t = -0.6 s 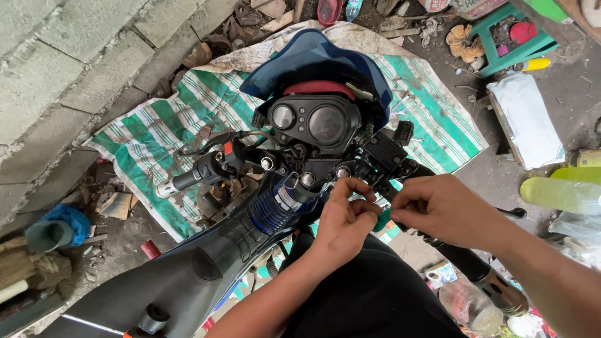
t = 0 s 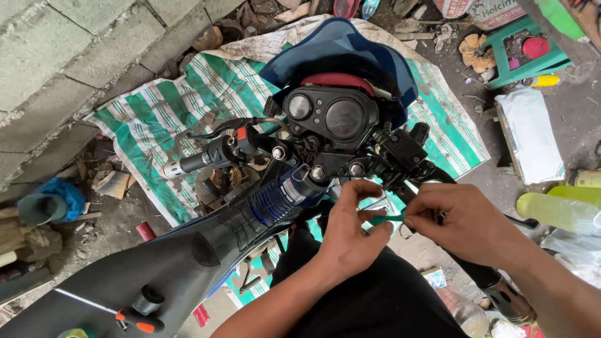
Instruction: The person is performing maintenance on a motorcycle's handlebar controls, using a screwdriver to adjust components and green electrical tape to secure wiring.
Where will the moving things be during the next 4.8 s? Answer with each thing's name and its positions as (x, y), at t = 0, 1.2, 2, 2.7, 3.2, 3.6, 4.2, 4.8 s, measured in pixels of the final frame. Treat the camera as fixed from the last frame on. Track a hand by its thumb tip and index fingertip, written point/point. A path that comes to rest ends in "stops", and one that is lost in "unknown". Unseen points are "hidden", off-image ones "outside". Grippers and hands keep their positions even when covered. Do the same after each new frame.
strip of green electrical tape: (387, 220) (395, 202) (395, 201) (395, 200) (396, 200) (381, 217) (371, 221) (405, 204)
left hand: (387, 221)/(378, 192) (384, 208)/(374, 193) (384, 206)/(373, 192) (382, 208)/(373, 193) (380, 210)/(372, 194) (363, 226)/(356, 204) (361, 233)/(351, 208) (391, 216)/(379, 197)
right hand: (405, 215)/(408, 221) (409, 184)/(413, 193) (406, 186)/(416, 192) (418, 216)/(411, 191) (415, 209)/(410, 185) (406, 228)/(412, 185) (431, 212)/(427, 211) (418, 200)/(418, 183)

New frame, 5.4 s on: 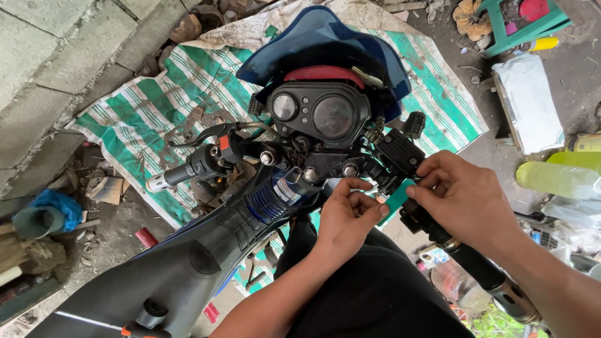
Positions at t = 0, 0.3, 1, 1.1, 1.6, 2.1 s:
right hand: (411, 191)/(420, 178) (411, 193)/(419, 182) (414, 192)/(406, 188) (415, 194)/(406, 189) (417, 210)/(404, 190) (411, 219)/(403, 192)

